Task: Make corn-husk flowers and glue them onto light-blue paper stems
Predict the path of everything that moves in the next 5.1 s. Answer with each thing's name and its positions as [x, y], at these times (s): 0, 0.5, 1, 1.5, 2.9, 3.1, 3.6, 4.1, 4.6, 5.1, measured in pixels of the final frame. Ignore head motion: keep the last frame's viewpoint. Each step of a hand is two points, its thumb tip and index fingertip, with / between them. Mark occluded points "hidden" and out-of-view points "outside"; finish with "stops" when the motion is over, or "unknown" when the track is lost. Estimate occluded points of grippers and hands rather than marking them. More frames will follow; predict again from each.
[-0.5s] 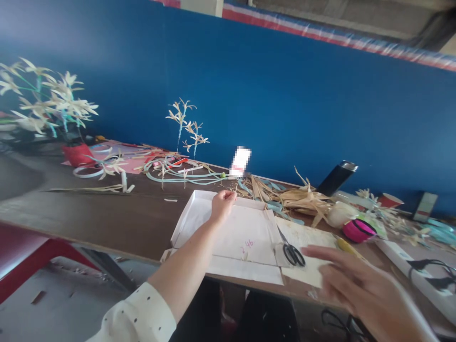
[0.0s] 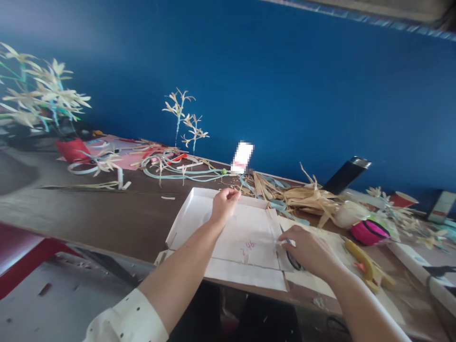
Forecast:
thin corn-husk flower core: [240, 188] [241, 189] [238, 192] [238, 193] [248, 198] [251, 199] [248, 199] [243, 197] [241, 189] [244, 190]
small corn-husk petal: hidden hidden [259, 193] [264, 192] [252, 197] [254, 198] [251, 200] [246, 199] [246, 200] [252, 192]
left hand: [239, 193]/[238, 196] [240, 194]/[239, 196] [237, 193]/[237, 195] [238, 194]/[238, 196] [251, 198]/[247, 201] [252, 197]/[247, 200] [250, 196]/[246, 198] [245, 193]/[242, 196] stops
right hand: [288, 242]/[280, 241] [285, 246]/[279, 247] [259, 194]/[261, 193] [263, 195]/[265, 192] [254, 195]/[254, 198] [255, 195]/[255, 195] [251, 198]/[251, 195] [249, 202]/[245, 198] [247, 203]/[246, 206] [252, 197]/[252, 197]

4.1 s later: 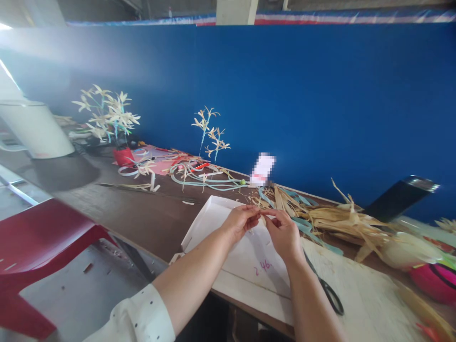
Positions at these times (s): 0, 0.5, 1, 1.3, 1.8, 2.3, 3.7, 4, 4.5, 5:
thin corn-husk flower core: [259, 211] [258, 202] [260, 203] [266, 207] [267, 208] [269, 210] [270, 214] [270, 213] [269, 214] [267, 211]
small corn-husk petal: [263, 214] [263, 214] [270, 206] [274, 203] [276, 203] [276, 204] [277, 204] [277, 204] [277, 204] [273, 205]
left hand: [262, 207]/[259, 210] [262, 205]/[259, 208] [263, 205]/[259, 208] [267, 209]/[264, 211] [268, 210]/[265, 212] [270, 213]/[268, 215] [273, 217]/[268, 218] [271, 218]/[267, 218] [271, 218]/[267, 219] [270, 213]/[269, 210]
right hand: [265, 217]/[262, 212] [263, 218]/[263, 221] [270, 212]/[270, 212] [273, 211]/[272, 209] [275, 211]/[275, 209] [275, 211]/[275, 207] [278, 210]/[278, 204] [278, 211]/[278, 204] [277, 210]/[278, 204] [273, 211]/[274, 204]

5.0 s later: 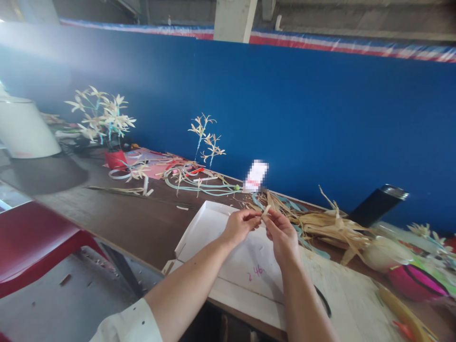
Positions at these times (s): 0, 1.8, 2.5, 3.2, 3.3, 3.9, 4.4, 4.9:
black-handled scissors: [323, 300] [323, 300] [325, 273] [295, 268] [295, 268] [295, 267] [296, 267] [316, 285]
thin corn-husk flower core: [261, 217] [256, 211] [264, 217] [276, 232] stops
small corn-husk petal: [266, 211] [259, 207] [268, 211] [281, 226] stops
left hand: [263, 218]/[263, 215] [257, 214]/[258, 213] [264, 222]/[265, 220] [273, 237]/[275, 234] stops
right hand: [266, 216]/[267, 210] [315, 263]/[314, 256] [338, 285]/[326, 264] [297, 269]/[285, 254] [296, 268]/[285, 253] [295, 269]/[287, 253] [295, 268]/[288, 251] [317, 286]/[322, 292]

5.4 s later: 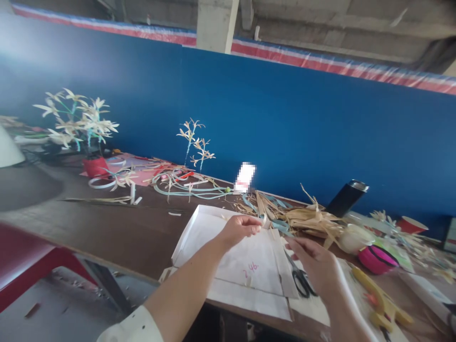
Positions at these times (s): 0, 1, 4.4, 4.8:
yellow hot glue gun: [378, 299] [378, 299] [354, 269] [324, 260]
right hand: [290, 239]/[287, 241] [262, 216]/[262, 221] [337, 289]/[340, 287] [313, 281]/[312, 277]

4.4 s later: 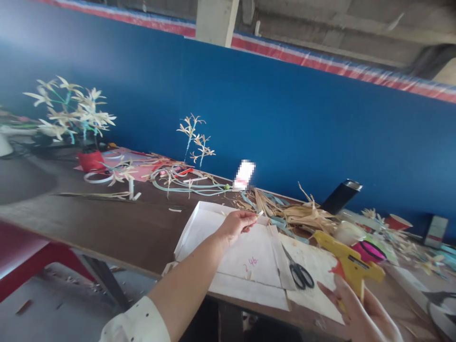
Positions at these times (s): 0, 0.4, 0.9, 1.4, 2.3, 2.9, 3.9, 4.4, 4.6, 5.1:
yellow hot glue gun: [349, 262] [323, 255] [302, 246] [298, 244] [297, 245] [298, 246] [298, 246] [299, 246] [301, 247] [302, 249]
right hand: [333, 281]/[335, 279] [312, 274]/[310, 270] [296, 261]/[288, 259] [294, 259]/[285, 259] [292, 261]/[286, 263] [291, 261]/[288, 268] [290, 261]/[289, 272] [291, 263]/[283, 260] [293, 264]/[286, 257] [296, 261]/[288, 259]

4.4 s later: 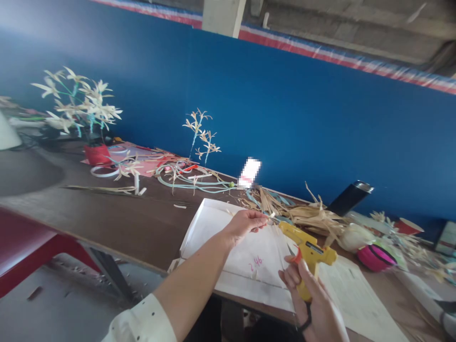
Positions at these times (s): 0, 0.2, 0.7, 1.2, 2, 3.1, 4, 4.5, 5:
right hand: [300, 265]/[291, 261] [302, 266]/[295, 258] [306, 263]/[296, 261] [302, 260]/[293, 260] [300, 260]/[297, 275] [298, 263]/[298, 279] [299, 261]/[299, 276] [303, 261]/[299, 272] [297, 261]/[296, 278]

